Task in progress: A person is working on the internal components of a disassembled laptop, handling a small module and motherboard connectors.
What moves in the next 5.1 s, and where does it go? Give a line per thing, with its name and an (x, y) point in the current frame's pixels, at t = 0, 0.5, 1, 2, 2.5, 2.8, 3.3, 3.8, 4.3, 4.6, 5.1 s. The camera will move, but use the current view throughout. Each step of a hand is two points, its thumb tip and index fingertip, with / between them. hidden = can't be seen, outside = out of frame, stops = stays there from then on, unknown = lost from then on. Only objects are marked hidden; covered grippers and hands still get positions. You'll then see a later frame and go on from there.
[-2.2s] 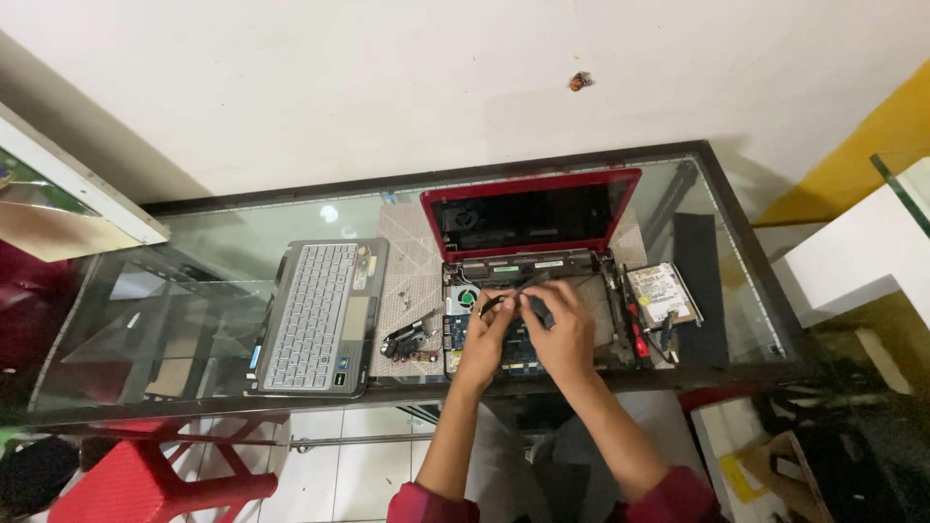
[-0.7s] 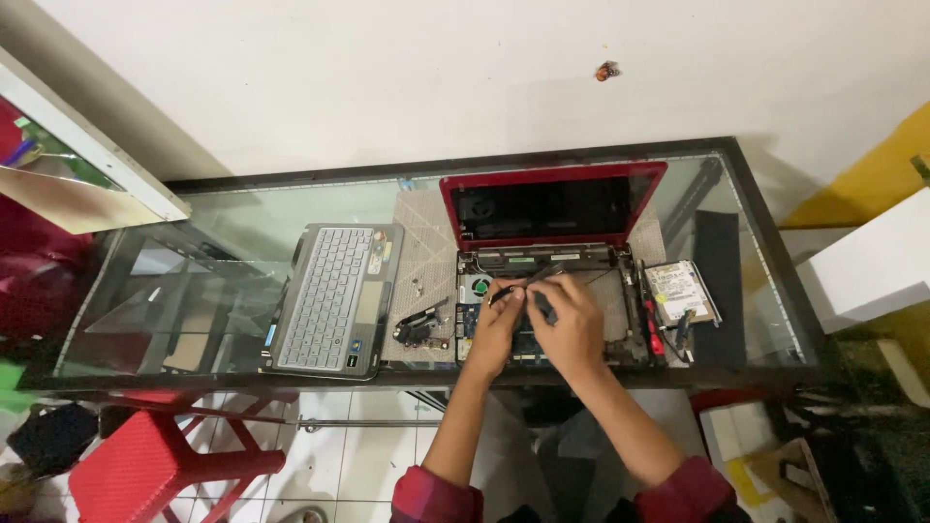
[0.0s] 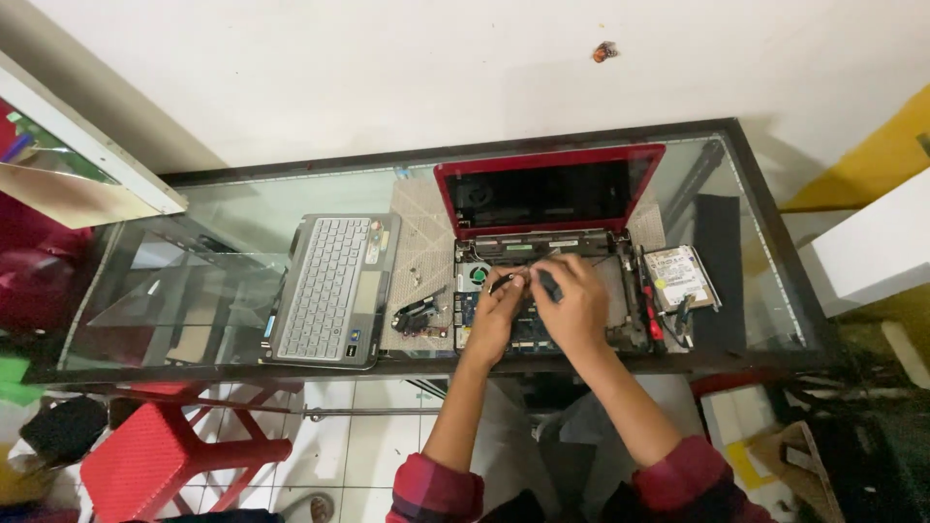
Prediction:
black and silver flat ribbon cable: (517, 275) (516, 273) (529, 271) (533, 272) (535, 273) (532, 274) (546, 282) (555, 270) (550, 270) stops
black-handled screwdriver: (549, 285) (540, 296) (571, 274) (557, 277) (572, 269) (583, 281) (601, 286) (592, 292) (558, 297) (558, 300) (574, 288)
left hand: (518, 277)/(526, 269) (515, 275)/(524, 278) (517, 274)/(528, 274) (526, 286)/(525, 285) (520, 281)/(518, 288) (529, 275)/(532, 273) (532, 278)/(544, 273) (527, 277)/(537, 265) (528, 281)/(541, 263) (525, 282)/(536, 262) (530, 284)/(540, 271)
right hand: (535, 271)/(535, 269) (526, 279)/(521, 276) (557, 259)/(557, 259) (544, 271)/(540, 268) (560, 260)/(556, 258) (565, 268)/(559, 267) (580, 283)/(577, 276) (574, 277)/(574, 275) (543, 278)/(542, 278) (543, 280)/(541, 279) (563, 265)/(562, 267)

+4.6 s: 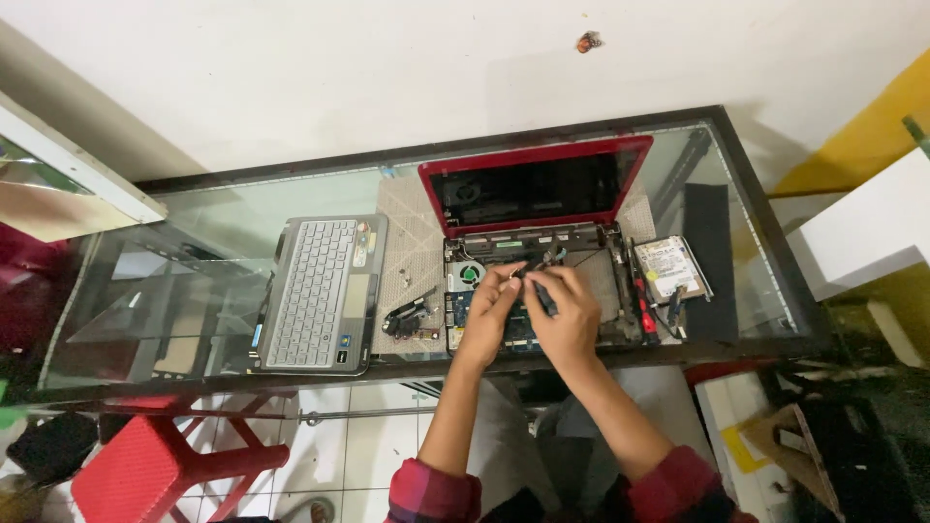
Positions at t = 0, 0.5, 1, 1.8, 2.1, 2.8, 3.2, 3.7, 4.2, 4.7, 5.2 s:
black-handled screwdriver: (545, 298) (561, 285) (543, 301) (543, 302) (570, 292) (561, 296) (578, 275) (582, 284) (559, 302) (561, 289) (569, 281)
left hand: (511, 281)/(522, 260) (517, 283)/(527, 269) (511, 281)/(521, 265) (515, 282)/(524, 266) (513, 279)/(525, 266) (514, 279)/(517, 272) (517, 283)/(520, 276) (532, 289)/(521, 262) (523, 280)/(525, 268) stops
right hand: (529, 279)/(528, 278) (549, 262)/(548, 264) (527, 281)/(524, 281) (527, 284)/(525, 282) (559, 270)/(554, 269) (546, 275)/(543, 270) (553, 265)/(546, 262) (548, 271)/(555, 266) (541, 291)/(541, 280) (544, 275)/(544, 273) (554, 265)/(555, 263)

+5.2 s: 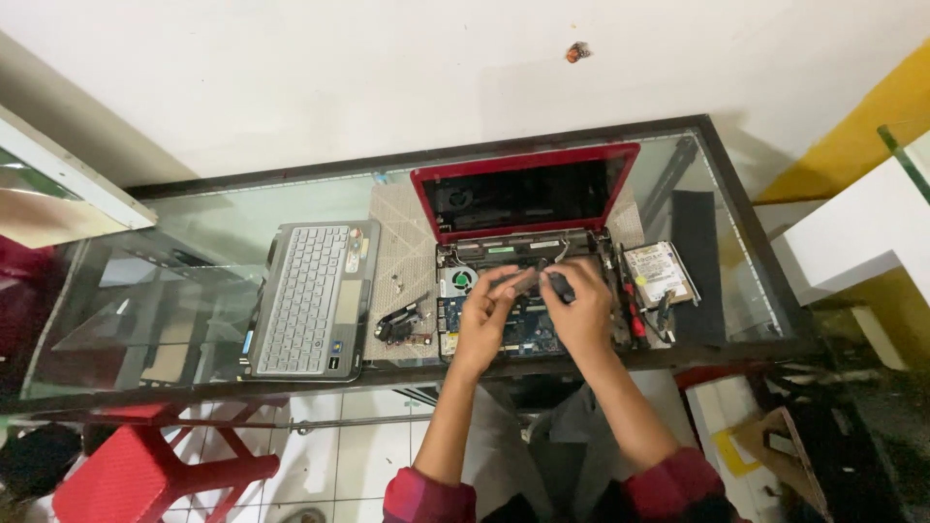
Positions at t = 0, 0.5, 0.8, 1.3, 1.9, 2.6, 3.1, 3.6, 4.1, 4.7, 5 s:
black and silver flat ribbon cable: (522, 278) (532, 279) (532, 292) (548, 289) (529, 293) stops
black-handled screwdriver: (561, 286) (591, 277) (574, 286) (576, 286) (558, 301) (581, 302) (570, 303) (560, 309) (558, 313) (557, 315) (554, 321)
left hand: (512, 289)/(517, 265) (496, 286)/(505, 274) (509, 292)/(523, 284) (538, 295)/(544, 285) (533, 299)/(533, 290) (539, 302)/(533, 296) (533, 305)/(523, 270) (531, 313)/(528, 262) (528, 321)/(530, 262) stops
right hand: (546, 270)/(547, 268) (572, 261)/(573, 261) (554, 281)/(556, 275) (559, 273)/(556, 270) (538, 289)/(536, 283) (562, 282)/(558, 279) (551, 286)/(547, 281) (545, 292)/(539, 291) (541, 297)/(534, 297) (539, 299)/(537, 301) (531, 306)/(528, 306)

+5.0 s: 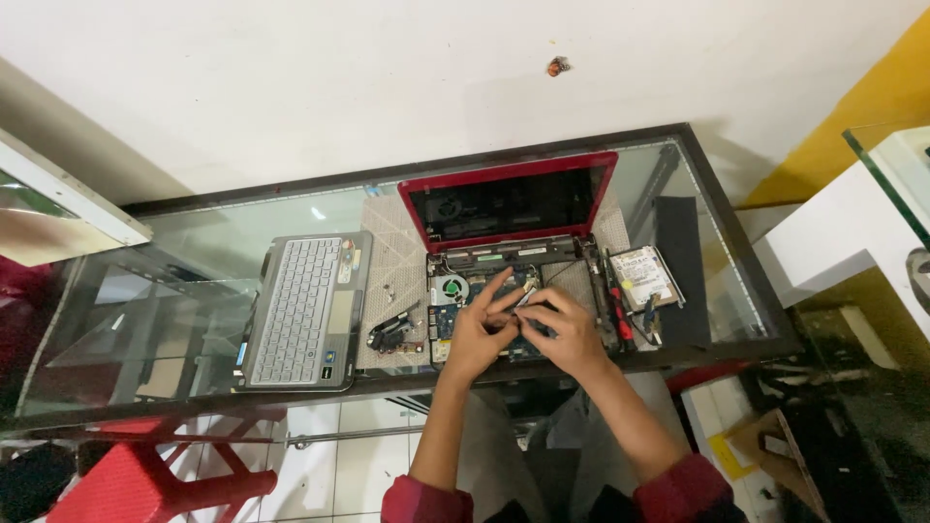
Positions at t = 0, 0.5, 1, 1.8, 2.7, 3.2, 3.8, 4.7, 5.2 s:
black-handled screwdriver: (541, 327) (552, 313) (553, 311) (542, 318) (541, 318) (560, 306) (558, 307) (546, 313) (539, 314)
left hand: (515, 326)/(513, 270) (519, 330)/(515, 270) (516, 333)/(512, 268) (514, 330)/(508, 268) (517, 330)/(510, 267) (515, 325)/(508, 269) (513, 324)/(523, 318) (505, 288)/(500, 283) (511, 292)/(507, 290)
right hand: (518, 312)/(514, 312) (534, 295)/(530, 297) (535, 293)/(530, 292) (523, 302)/(516, 298) (523, 305)/(519, 307) (541, 288)/(537, 286) (540, 292)/(536, 289) (523, 305)/(520, 299) (512, 311)/(518, 311)

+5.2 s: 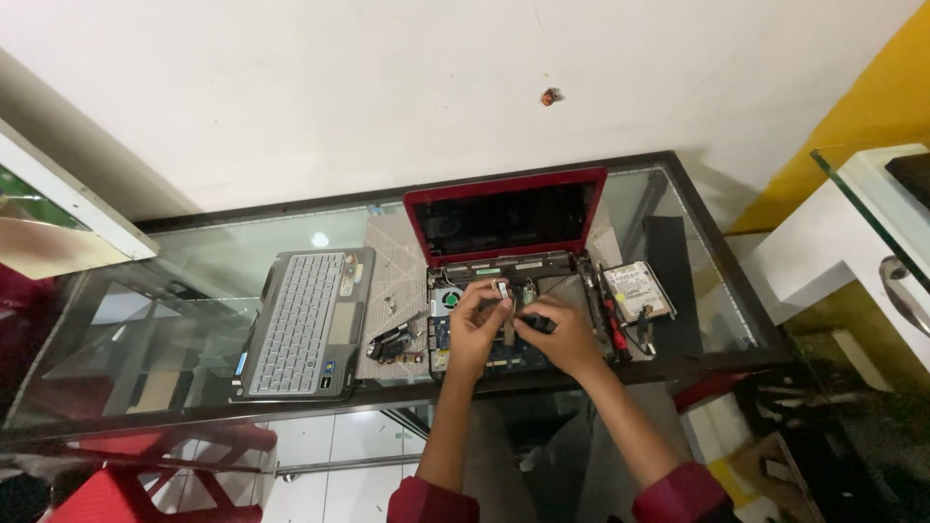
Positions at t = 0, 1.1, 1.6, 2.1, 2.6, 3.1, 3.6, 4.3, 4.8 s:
black and silver flat ribbon cable: (507, 311) (508, 313) (509, 314) (509, 318) (510, 312) (510, 311) (513, 307) (515, 318) (530, 302)
black-handled screwdriver: (538, 323) (537, 323) (538, 324) (538, 327) (540, 324) (540, 326) (541, 323) (545, 320) (558, 314)
left hand: (510, 301)/(506, 298) (506, 301)/(504, 299) (507, 301)/(505, 300) (510, 307)/(509, 306) (511, 304)/(509, 303) (508, 305)/(506, 300) (512, 304)/(508, 289) (515, 307)/(521, 301) (529, 311)/(526, 302)
right hand: (512, 319)/(517, 320) (513, 320)/(512, 317) (512, 320)/(513, 316) (510, 326)/(513, 324) (512, 319)/(518, 319) (511, 319)/(515, 322) (517, 316)/(519, 318) (517, 315)/(522, 313) (529, 304)/(531, 306)

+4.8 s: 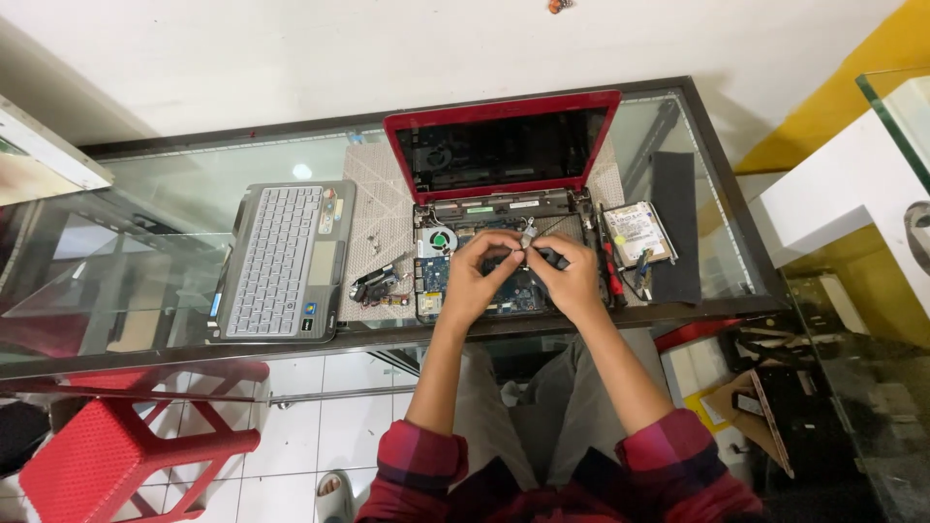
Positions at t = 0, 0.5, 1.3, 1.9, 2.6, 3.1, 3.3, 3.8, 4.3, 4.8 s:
left hand: (524, 254)/(521, 244) (523, 255)/(520, 241) (511, 249)/(506, 228) (509, 254)/(504, 227) (506, 251)/(507, 226) (515, 239)/(510, 237) (506, 239)/(501, 233) (505, 239)/(501, 223) (505, 239)/(510, 231) (506, 241)/(512, 234)
right hand: (523, 246)/(525, 248) (533, 238)/(536, 240) (526, 235)/(529, 232) (528, 237)/(525, 235) (530, 235)/(527, 230) (523, 238)/(524, 234) (522, 233)/(517, 226) (527, 234)/(524, 226) (522, 241)/(519, 240) (524, 241)/(523, 240)

